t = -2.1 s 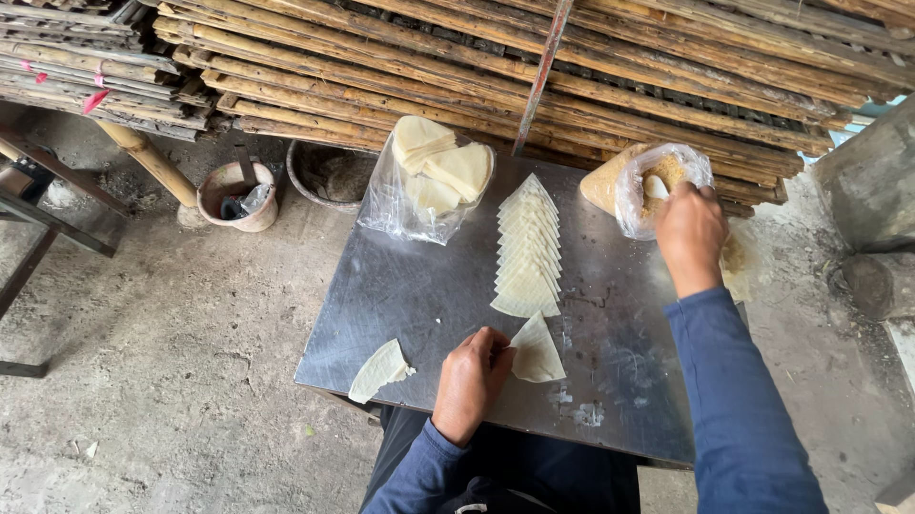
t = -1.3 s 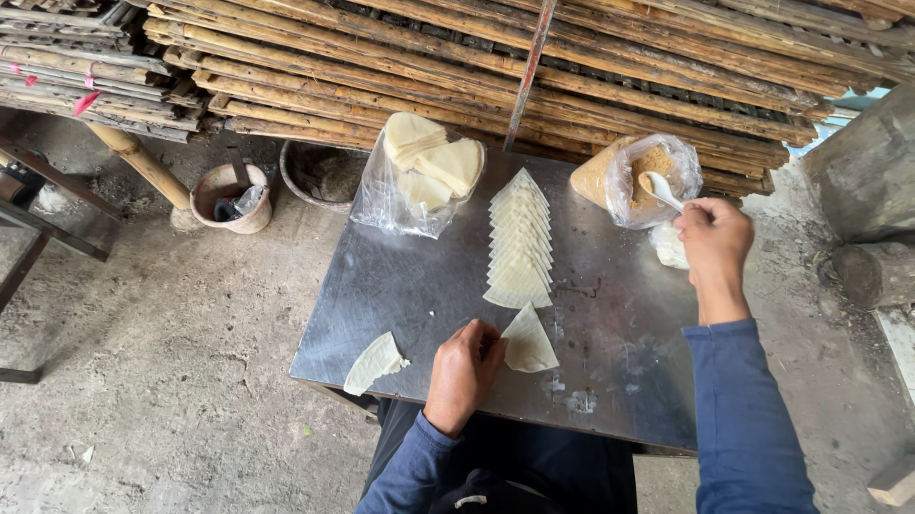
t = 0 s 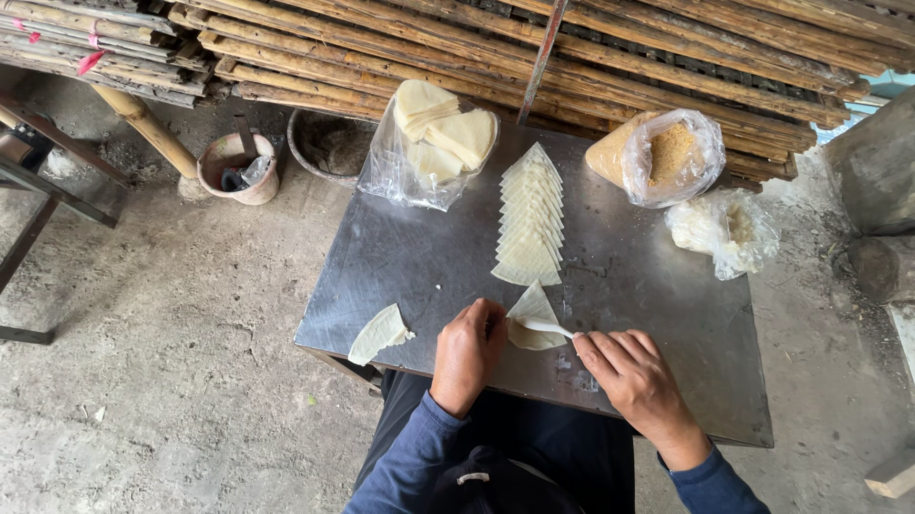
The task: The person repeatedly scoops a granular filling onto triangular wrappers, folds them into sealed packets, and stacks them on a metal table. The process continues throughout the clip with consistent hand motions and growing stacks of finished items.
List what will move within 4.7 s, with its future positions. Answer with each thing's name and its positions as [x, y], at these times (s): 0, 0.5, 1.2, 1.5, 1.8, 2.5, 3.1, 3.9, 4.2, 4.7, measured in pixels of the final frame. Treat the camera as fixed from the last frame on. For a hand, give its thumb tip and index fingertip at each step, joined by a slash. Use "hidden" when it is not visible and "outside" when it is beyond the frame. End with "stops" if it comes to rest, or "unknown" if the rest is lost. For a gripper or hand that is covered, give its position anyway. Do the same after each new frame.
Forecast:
white plastic spoon: [548, 327] [550, 322] [685, 176] [655, 170] stops
left hand: [504, 321]/[498, 314] [503, 321]/[499, 314] [505, 319]/[501, 309] [512, 323]/[508, 313] [514, 326]/[510, 313] [520, 335]/[519, 324] [521, 342]/[525, 327] [529, 348]/[525, 324] [526, 325]/[526, 314] [521, 310]/[518, 297]
right hand: [588, 358]/[577, 333] [595, 352]/[585, 329] [704, 196]/[709, 184] [596, 302]/[595, 284] [561, 344]/[561, 333] [564, 331]/[556, 314] [539, 343]/[534, 325] [540, 336]/[536, 322] [543, 327]/[539, 314] [544, 315]/[542, 306]

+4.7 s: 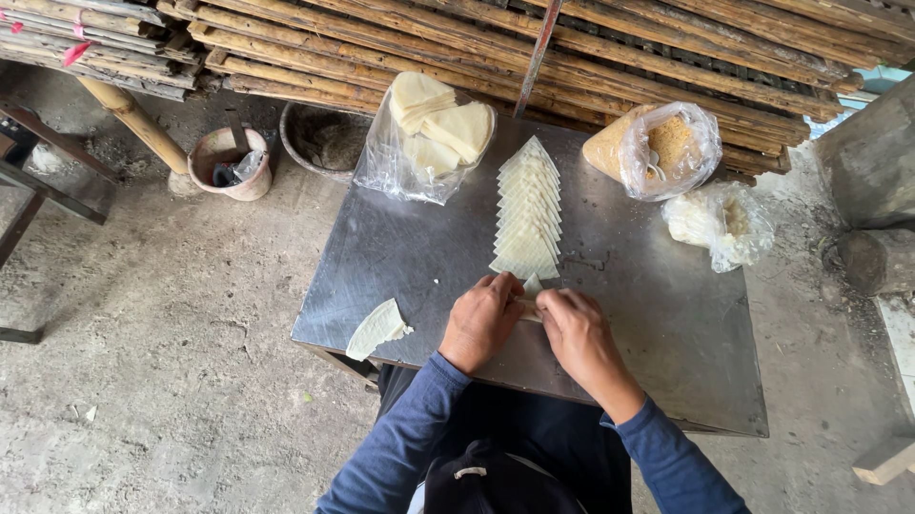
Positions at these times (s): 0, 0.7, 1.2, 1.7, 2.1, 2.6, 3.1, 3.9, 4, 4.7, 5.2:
left hand: [520, 303]/[516, 290] [516, 311]/[513, 304] [515, 299]/[514, 291] [522, 296]/[520, 290] [522, 289]/[518, 285] [518, 287]/[516, 279] [525, 314]/[519, 305] [512, 304]/[522, 287] [511, 302]/[519, 285] [484, 270]/[476, 254] [500, 258]/[490, 256]
right hand: [543, 309]/[541, 300] [531, 321]/[536, 305] [531, 313]/[533, 294] [534, 302]/[534, 287] [535, 295]/[534, 285] [538, 294]/[536, 283] [540, 320]/[539, 307] [540, 309]/[541, 288] [539, 306]/[540, 289] [531, 365]/[530, 356] [536, 429]/[524, 405]

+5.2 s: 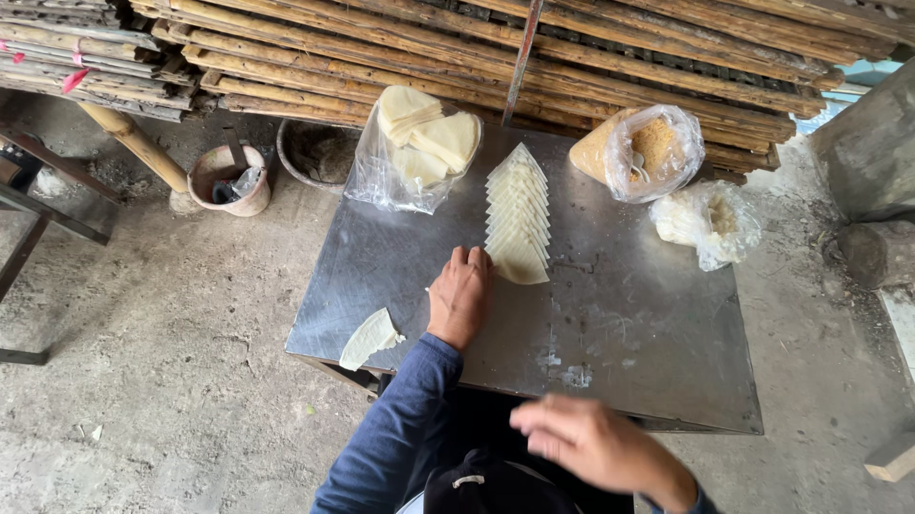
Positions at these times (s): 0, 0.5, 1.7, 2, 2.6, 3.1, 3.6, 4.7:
white plastic spoon: [638, 167] [638, 167] [638, 167] [639, 170] [648, 153] [658, 163] [656, 211] [535, 304]
triangular pastry wrapper: [518, 263] [522, 255] [531, 306] [528, 305] [528, 302] [527, 303] stops
left hand: [491, 267]/[481, 266] [506, 259]/[502, 254] [506, 312]/[500, 295] [500, 304]/[496, 290] [504, 304]/[500, 289] [504, 303]/[498, 288] [499, 306]/[492, 292] [492, 304]/[489, 298]
right hand: [527, 436]/[516, 413] [535, 246]/[539, 238] [601, 254]/[607, 238] [643, 184]/[654, 175] [664, 173]/[666, 161] [677, 172]/[673, 173] [684, 243]/[684, 233] [577, 325]/[571, 312]

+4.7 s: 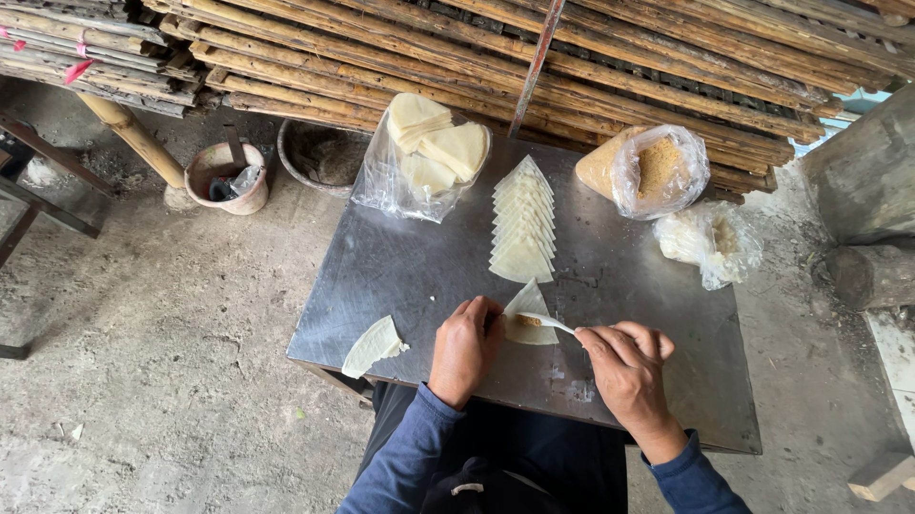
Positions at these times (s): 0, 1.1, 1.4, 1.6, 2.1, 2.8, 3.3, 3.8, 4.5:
white plastic spoon: [545, 321] [684, 224] [678, 180] [649, 183] stops
left hand: [499, 318]/[496, 312] [501, 315]/[498, 306] [504, 313]/[502, 303] [510, 317]/[507, 306] [514, 325]/[511, 310] [519, 328]/[517, 309] [521, 332]/[524, 318] [519, 337]/[521, 317] [524, 328]/[524, 322]
right hand: [583, 342]/[578, 329] [722, 268]/[712, 267] [698, 198]/[703, 190] [597, 305]/[597, 289] [557, 344]/[554, 331] [534, 331]/[533, 321] [535, 347]/[533, 330] [532, 344]/[532, 328] [539, 336]/[537, 329]

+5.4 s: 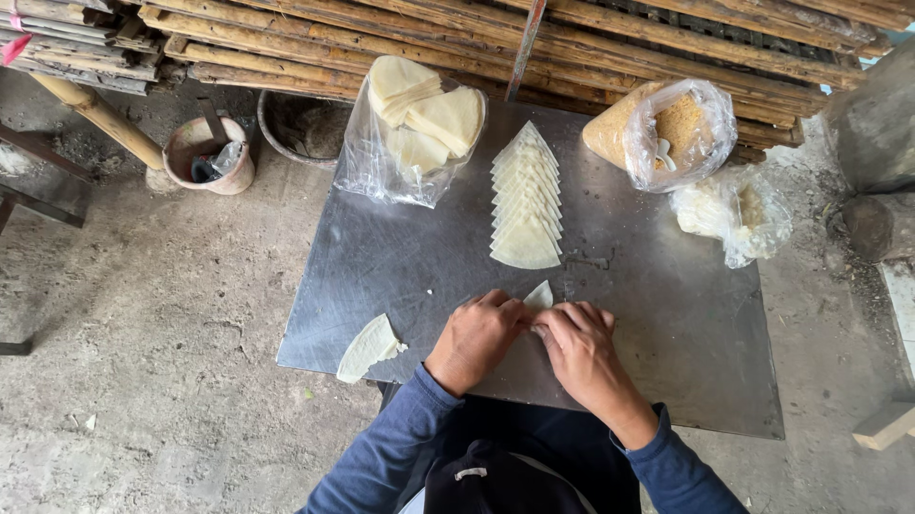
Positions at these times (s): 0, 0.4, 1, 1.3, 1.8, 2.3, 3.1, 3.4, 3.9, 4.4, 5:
left hand: [523, 324]/[522, 313] [526, 321]/[523, 313] [526, 315]/[524, 305] [525, 309]/[521, 301] [525, 305]/[521, 299] [531, 306]/[523, 297] [526, 300]/[524, 288] [522, 329]/[524, 318] [510, 306]/[514, 281] [512, 305]/[513, 290] [505, 293]/[503, 276]
right hand: [539, 330]/[534, 320] [532, 330]/[535, 324] [531, 324]/[534, 316] [531, 328]/[534, 314] [536, 319]/[537, 304] [542, 310]/[544, 295] [545, 308]/[544, 294] [542, 346]/[544, 319] [540, 328]/[549, 283] [546, 303]/[546, 290] [534, 376]/[532, 373]

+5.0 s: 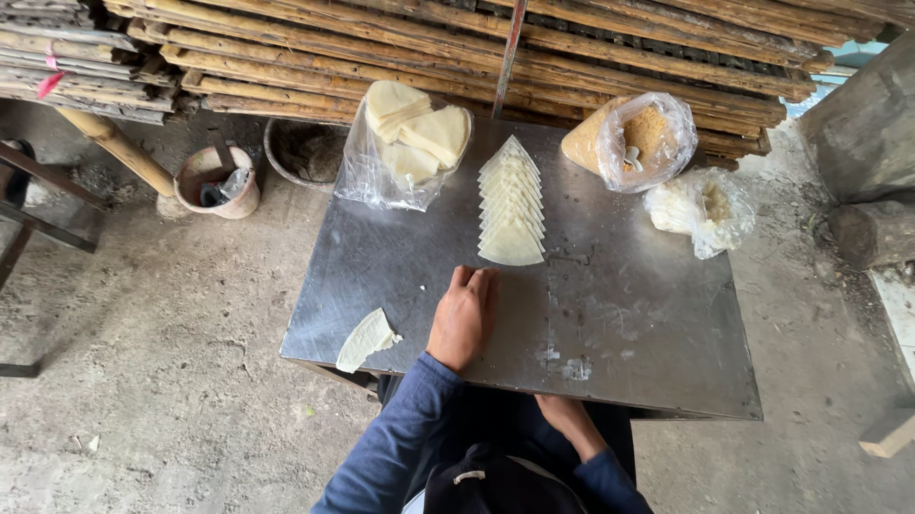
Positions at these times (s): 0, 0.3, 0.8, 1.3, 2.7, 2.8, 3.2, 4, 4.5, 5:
white plastic spoon: [632, 158] [632, 158] [632, 158] [632, 158] [630, 159] [627, 155] [633, 150] [664, 159] [553, 298] [535, 302]
triangular pastry wrapper: [510, 244] [510, 244] [510, 244] [530, 232] [527, 297] stops
left hand: [495, 285]/[494, 271] [493, 265]/[483, 251] [500, 250]/[485, 253] [498, 254]/[494, 245] [502, 295]/[494, 290] [502, 297]/[493, 290] [503, 295]/[496, 291] [500, 299]/[493, 289] [492, 301]/[487, 294] [492, 299]/[488, 293]
right hand: [530, 377]/[528, 375] [518, 434]/[521, 436] [508, 287]/[519, 262] [538, 229]/[540, 226] [625, 168]/[638, 160] [633, 166]/[642, 158] [644, 166]/[646, 167] [690, 179]/[687, 175] [591, 312]/[583, 306] [575, 321]/[567, 304]

